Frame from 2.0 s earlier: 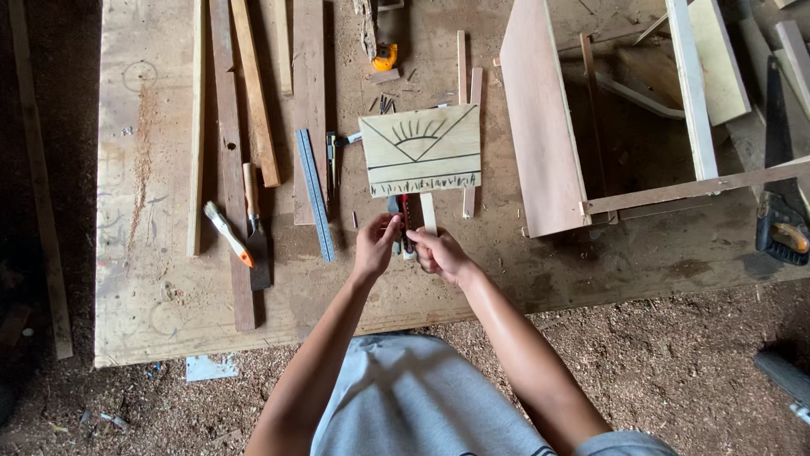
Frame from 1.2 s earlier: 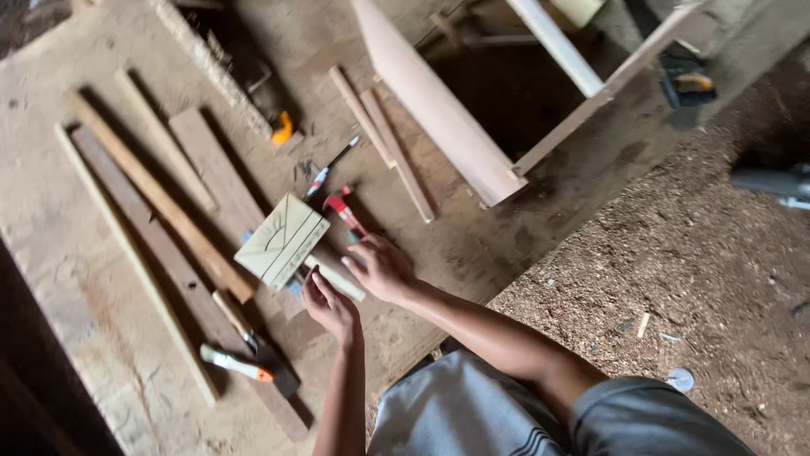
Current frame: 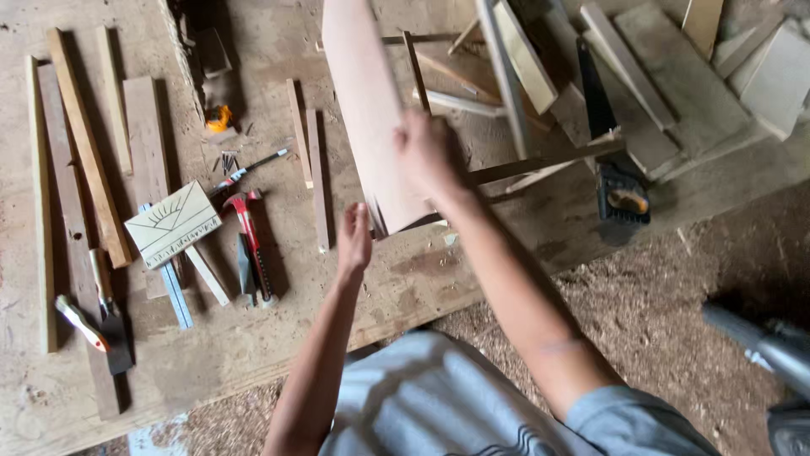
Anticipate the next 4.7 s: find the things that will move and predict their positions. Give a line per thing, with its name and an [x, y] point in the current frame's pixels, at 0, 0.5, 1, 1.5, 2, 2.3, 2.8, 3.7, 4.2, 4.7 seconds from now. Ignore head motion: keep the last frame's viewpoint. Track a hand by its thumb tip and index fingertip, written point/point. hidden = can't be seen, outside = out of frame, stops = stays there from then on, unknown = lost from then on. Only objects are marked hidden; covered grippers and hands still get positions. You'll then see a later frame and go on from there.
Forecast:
small wooden folding table: [411, 120] [419, 119] [425, 88] [423, 84] [422, 99] [421, 77] [423, 71] [384, 72] stops
left hand: [363, 209]/[360, 206] [307, 138]/[295, 133] [340, 125]/[323, 127] [321, 174]/[344, 176] [325, 169]/[344, 173] [329, 164]/[343, 171] [330, 157]/[343, 163] [266, 256]/[290, 227] [181, 281]/[214, 244] [228, 259]/[238, 252]
right hand: [404, 136]/[405, 143] [532, 40]/[529, 45] [509, 55]/[500, 62] [550, 120]/[514, 113] [525, 138]/[502, 157] [527, 132]/[502, 150] [528, 129]/[501, 147] [300, 276]/[295, 235] [196, 307]/[158, 268] [256, 266]/[267, 260]

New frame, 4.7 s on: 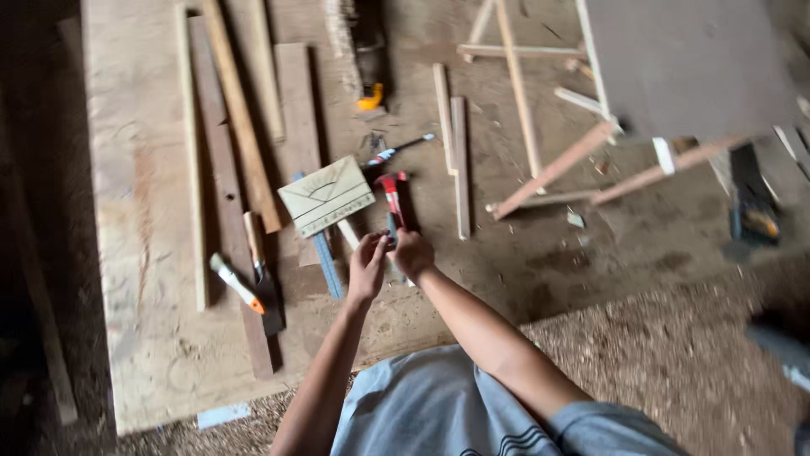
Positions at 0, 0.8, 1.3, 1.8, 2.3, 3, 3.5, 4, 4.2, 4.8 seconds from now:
small wooden folding table: [652, 89] [652, 89] [652, 89] [652, 89] [651, 67] [662, 47] [675, 61] [671, 73] [676, 69] [681, 62]
dark folded sandpaper: [391, 233] [386, 224] [530, 251] [586, 194] [556, 169] [577, 161] [602, 194] [572, 196] [581, 199] [569, 190]
left hand: [385, 242]/[388, 234] [409, 239]/[411, 237] [498, 238]/[496, 229] [546, 169]/[547, 154] [532, 177]/[532, 166] [557, 169]/[548, 156] [573, 169]/[565, 138] [575, 161]/[563, 145] stops
right hand: [389, 248]/[398, 243] [392, 251]/[391, 251] [521, 260]/[529, 243] [577, 206]/[588, 190] [567, 175]/[571, 167] [585, 168]/[590, 161] [603, 188]/[603, 158] [576, 187]/[568, 156] [578, 189]/[571, 156] [567, 196]/[562, 165]

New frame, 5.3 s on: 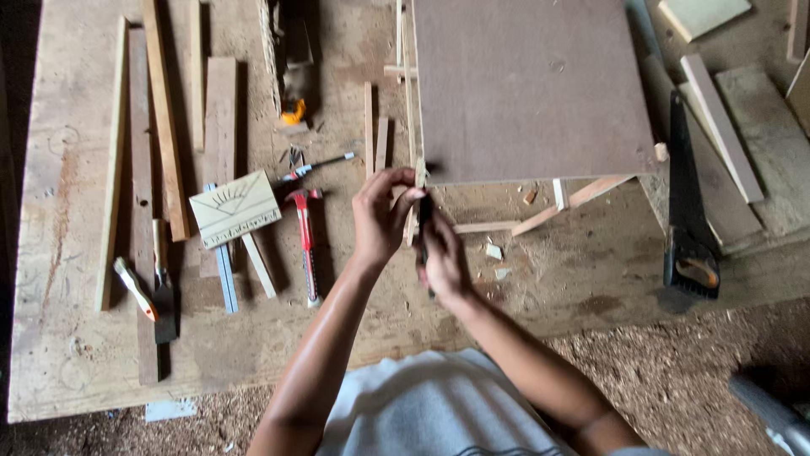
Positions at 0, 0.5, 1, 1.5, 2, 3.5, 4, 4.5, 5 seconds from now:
small wooden folding table: [528, 101] [527, 103] [527, 98] [526, 92] [534, 100] [530, 98] [514, 91] stops
dark folded sandpaper: [423, 232] [431, 221] [464, 204] [435, 212] [426, 213] [421, 220] [431, 241] [420, 193] [408, 202]
left hand: [424, 185]/[414, 173] [423, 187]/[414, 175] [424, 192]/[413, 173] [420, 186]/[413, 169] [419, 185]/[417, 171] [418, 188]/[418, 173] [379, 174]/[397, 161] [364, 187]/[389, 175] [369, 183]/[392, 169]
right hand: [426, 219]/[422, 193] [433, 207]/[415, 194] [443, 192]/[458, 212] [435, 207]/[419, 198] [426, 221]/[423, 191] [423, 218]/[418, 188] [453, 241]/[425, 230] [433, 215]/[401, 196] [434, 213]/[397, 190]

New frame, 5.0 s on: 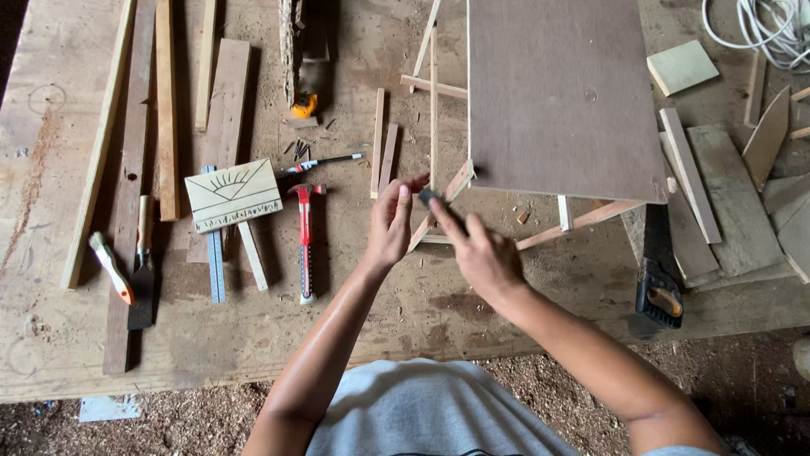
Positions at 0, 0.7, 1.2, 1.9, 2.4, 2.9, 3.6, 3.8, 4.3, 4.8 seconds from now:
small wooden folding table: [557, 111] [565, 125] [560, 133] [564, 135] [559, 131] [567, 126] [564, 118] [562, 121] [557, 116] [567, 129]
dark folded sandpaper: [442, 209] [462, 208] [448, 219] [469, 206] [444, 229] [463, 205] [451, 234] [458, 236] [447, 230] [453, 217]
left hand: [407, 186]/[426, 176] [427, 196]/[438, 174] [417, 202]/[444, 183] [410, 208]/[445, 186] [410, 202]/[444, 184] [415, 202]/[442, 181] [453, 201]/[450, 186] [454, 206]/[452, 193] [451, 199]/[448, 187] [452, 199]/[449, 183]
right hand: [462, 222]/[436, 196] [461, 217]/[440, 198] [451, 234]/[437, 209] [465, 218]/[451, 205] [456, 226]/[430, 218] [464, 213]/[440, 206] [457, 222]/[453, 196] [457, 223]/[448, 200] [458, 213]/[447, 192] [454, 223]/[451, 197]

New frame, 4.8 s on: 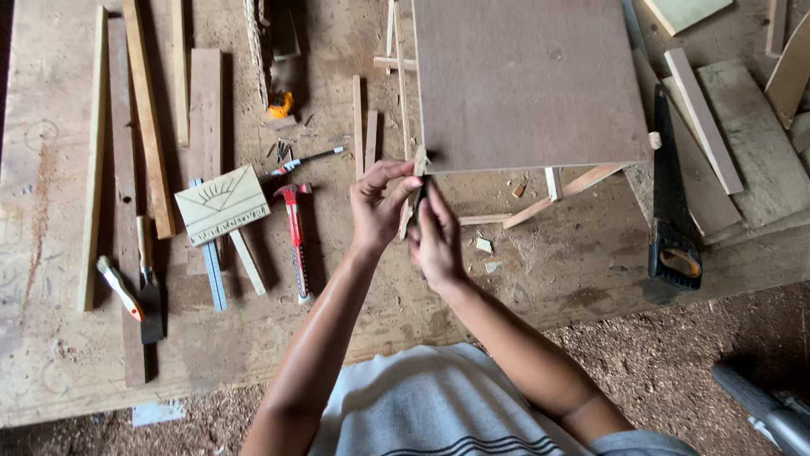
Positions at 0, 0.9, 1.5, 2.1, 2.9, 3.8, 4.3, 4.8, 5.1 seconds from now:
small wooden folding table: [528, 96] [517, 111] [518, 113] [515, 102] [506, 93] [510, 101] [515, 110] [515, 110] [493, 122]
dark folded sandpaper: [421, 205] [432, 204] [431, 199] [426, 207] [418, 197] [417, 200] [414, 248] [556, 237] [614, 183]
left hand: [417, 187]/[412, 170] [410, 195]/[401, 178] [416, 192]/[406, 177] [414, 192]/[405, 175] [336, 208]/[393, 177] [329, 206]/[381, 165] [357, 220]/[384, 163] [528, 239]/[527, 226] [577, 172]/[573, 171]
right hand: [422, 212]/[418, 184] [433, 205]/[421, 206] [427, 198]/[449, 215] [425, 209]/[404, 192] [428, 209]/[390, 200] [425, 207]/[393, 204] [424, 243]/[409, 231] [559, 252]/[562, 235] [624, 187]/[612, 179]

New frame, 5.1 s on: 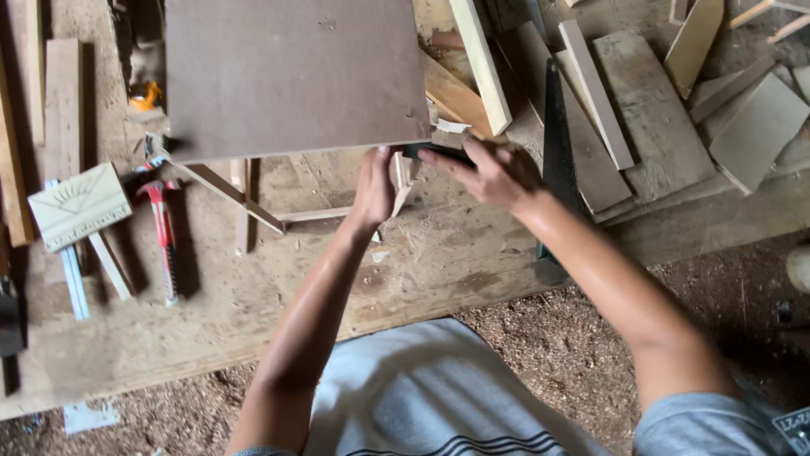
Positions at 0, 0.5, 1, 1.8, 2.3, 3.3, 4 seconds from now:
small wooden folding table: [299, 91] [296, 92] [293, 92] [287, 87] [294, 84] [284, 79] [286, 89]
dark folded sandpaper: [437, 153] [434, 150] [415, 177] [419, 154] [428, 142] [417, 143] [420, 150]
left hand: [384, 142]/[407, 142] [382, 156]/[413, 135] [379, 160]/[410, 141] [377, 165]/[406, 142] [376, 164]/[402, 141] [366, 175]/[392, 142] [361, 168]/[352, 117]
right hand: [453, 158]/[428, 149] [437, 162]/[411, 157] [425, 174]/[428, 164] [427, 168]/[410, 167] [432, 156]/[412, 158] [423, 146]/[394, 155] [430, 159]/[411, 146]

